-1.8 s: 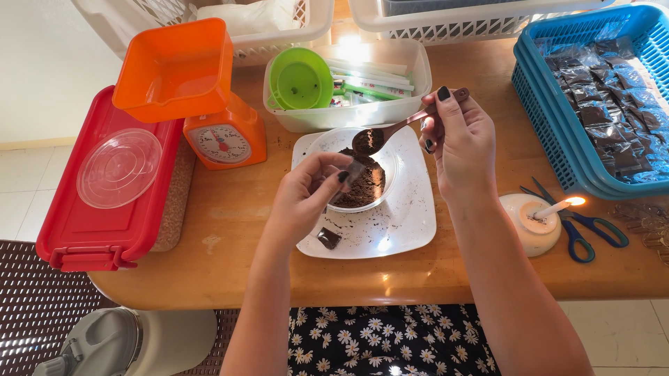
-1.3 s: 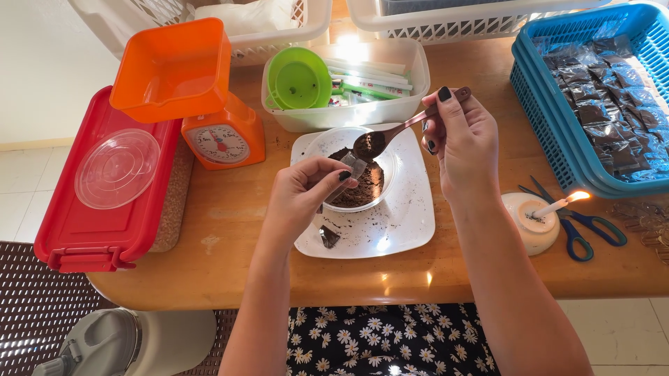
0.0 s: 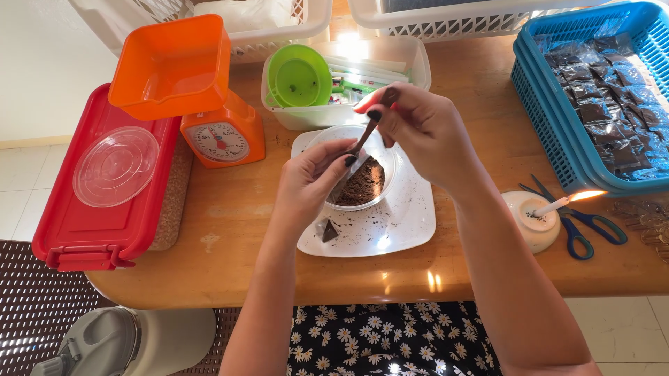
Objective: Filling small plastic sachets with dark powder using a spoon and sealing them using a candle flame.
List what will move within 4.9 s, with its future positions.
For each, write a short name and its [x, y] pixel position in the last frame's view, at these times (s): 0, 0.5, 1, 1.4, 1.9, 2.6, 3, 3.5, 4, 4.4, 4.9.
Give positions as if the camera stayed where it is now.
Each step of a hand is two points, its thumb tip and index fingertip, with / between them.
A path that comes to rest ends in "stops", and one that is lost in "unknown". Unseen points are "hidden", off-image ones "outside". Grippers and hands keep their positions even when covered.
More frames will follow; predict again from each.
copper-colored spoon: [370, 127] [373, 117] [422, 99] [385, 169] [394, 177] stops
clear plastic sachet strip with dark powder: [338, 187] [339, 186] [339, 190] [342, 190] [353, 198] [400, 207] [417, 192] [417, 202] [439, 211] [458, 216] [463, 205]
left hand: [355, 160]/[360, 142] [340, 159]/[350, 140] [329, 154]/[343, 149] [343, 155]/[351, 143] [359, 154]/[369, 139] [401, 209]/[410, 191] [425, 224]/[424, 224] [447, 233]/[445, 233] [460, 243]/[458, 238] [458, 252]/[470, 239] [454, 245]/[462, 244]
right hand: [365, 107]/[357, 113] [383, 93]/[371, 96] [458, 76]/[447, 82] [399, 161]/[395, 156] [410, 178]/[431, 149] [397, 191]/[405, 196] [412, 195]/[424, 208] [429, 197]/[414, 200] [445, 188]/[431, 185] [465, 179]/[450, 172] [469, 173]/[458, 167]

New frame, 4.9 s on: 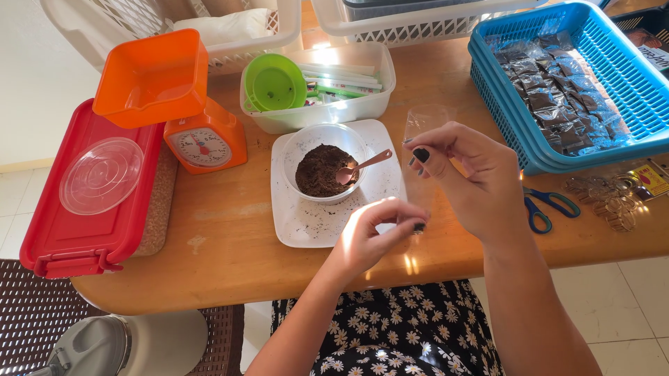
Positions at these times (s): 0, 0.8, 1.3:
clear plastic sachet strip with dark powder: [420, 183] [410, 214] [406, 217]
left hand: [417, 221]/[426, 221] [408, 219]/[426, 223] [399, 228]/[403, 242]
right hand: [419, 152]/[410, 147] [410, 145]/[419, 88] [401, 205]/[422, 136]

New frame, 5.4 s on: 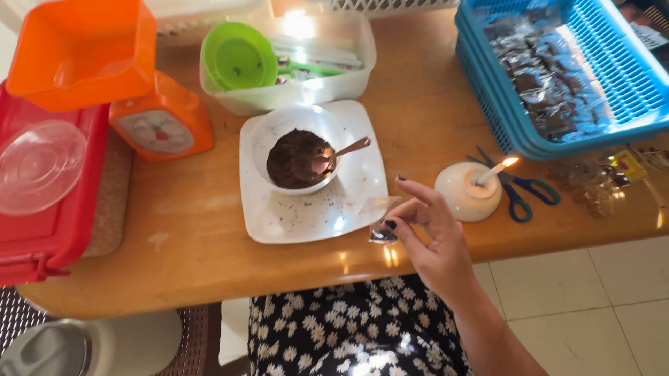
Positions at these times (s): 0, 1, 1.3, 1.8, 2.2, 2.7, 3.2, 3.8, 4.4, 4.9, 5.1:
clear plastic sachet strip with dark powder: [382, 221] [390, 216] [391, 217] [389, 217] [389, 221] [387, 221] [387, 223] [395, 224] [396, 220] [396, 235] [396, 222]
right hand: [390, 226]/[396, 182] [399, 216]/[404, 177] [404, 215]/[410, 178] [407, 224]/[413, 186] [404, 225]/[411, 184] [405, 222]/[408, 184] [405, 228]/[414, 185] [410, 231]/[404, 216] [407, 231]/[401, 220] [411, 222]/[405, 203] [405, 220]/[401, 200]

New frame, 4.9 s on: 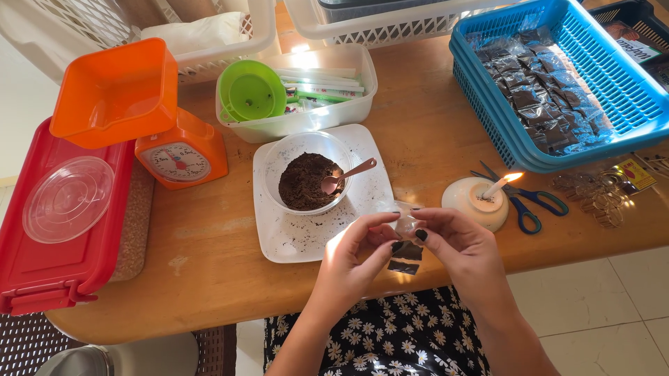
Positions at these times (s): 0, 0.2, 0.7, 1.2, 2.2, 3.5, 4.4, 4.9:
clear plastic sachet strip with dark powder: [406, 247] [404, 234] [403, 239] [408, 232] [413, 232] [414, 251] stops
left hand: [391, 245]/[397, 217] [393, 238]/[387, 204] [386, 238]/[385, 203] [391, 233]/[394, 208] [399, 237]/[406, 229] [406, 234]/[411, 237] [412, 237]/[413, 232] [404, 241]/[408, 241]
right hand: [420, 234]/[413, 216] [414, 232]/[409, 213] [415, 233]/[415, 207] [424, 235]/[421, 222] [429, 242]/[424, 241] [429, 233]/[420, 232] [421, 235]/[419, 233] [428, 239]/[425, 241]

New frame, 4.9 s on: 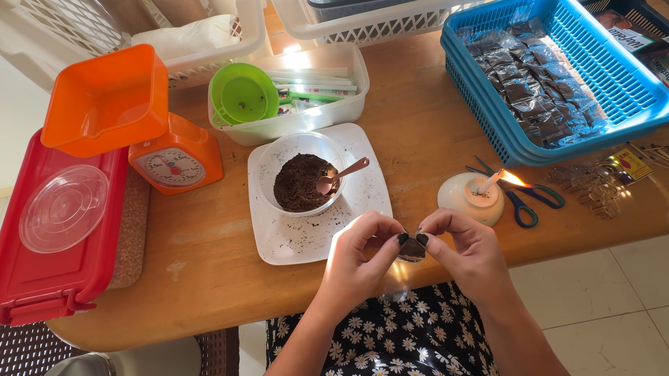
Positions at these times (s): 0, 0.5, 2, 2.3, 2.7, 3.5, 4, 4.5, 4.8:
clear plastic sachet strip with dark powder: [411, 250] [415, 246] [425, 249] [434, 243] [443, 238] [467, 231] [486, 220] [487, 217] [484, 215]
left hand: [398, 240]/[402, 239] [403, 242]/[408, 228] [412, 236]/[414, 238] [425, 225]/[430, 224] [436, 230]/[442, 226] [469, 217]/[470, 210] [489, 202]/[489, 198] [493, 197]/[492, 195] [491, 194]/[490, 193]
right hand: [422, 237]/[419, 239] [431, 236]/[428, 237] [443, 240]/[440, 237] [453, 232]/[451, 228] [461, 226]/[462, 222] [491, 221]/[482, 221] [512, 208]/[508, 215] [514, 204]/[510, 210] [510, 201]/[506, 209]

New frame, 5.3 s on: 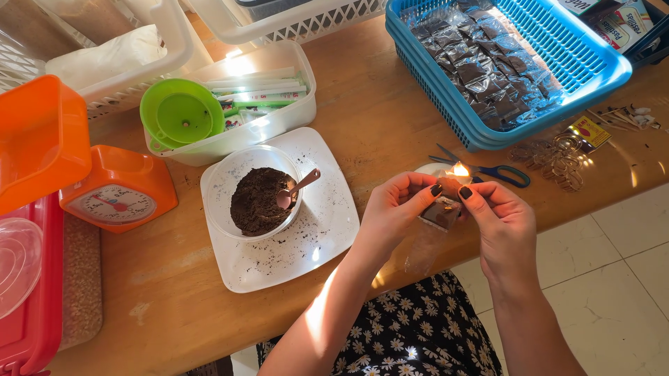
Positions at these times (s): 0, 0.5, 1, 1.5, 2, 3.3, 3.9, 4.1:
clear plastic sachet strip with dark powder: [442, 209] [432, 206] [431, 204] [442, 206] [458, 210] [406, 257] stops
left hand: [441, 187]/[441, 185] [428, 186]/[430, 181] [427, 186]/[428, 181] [438, 185]/[438, 181] [451, 192]/[457, 191] [399, 245]/[401, 240] [398, 250]/[401, 252] [396, 249]/[398, 250]
right hand: [465, 189]/[460, 198] [452, 186]/[448, 191] [448, 183]/[444, 189] [463, 184]/[457, 191] [482, 194]/[482, 193] [413, 242]/[409, 240] [416, 248]/[415, 250] [414, 248]/[413, 251]

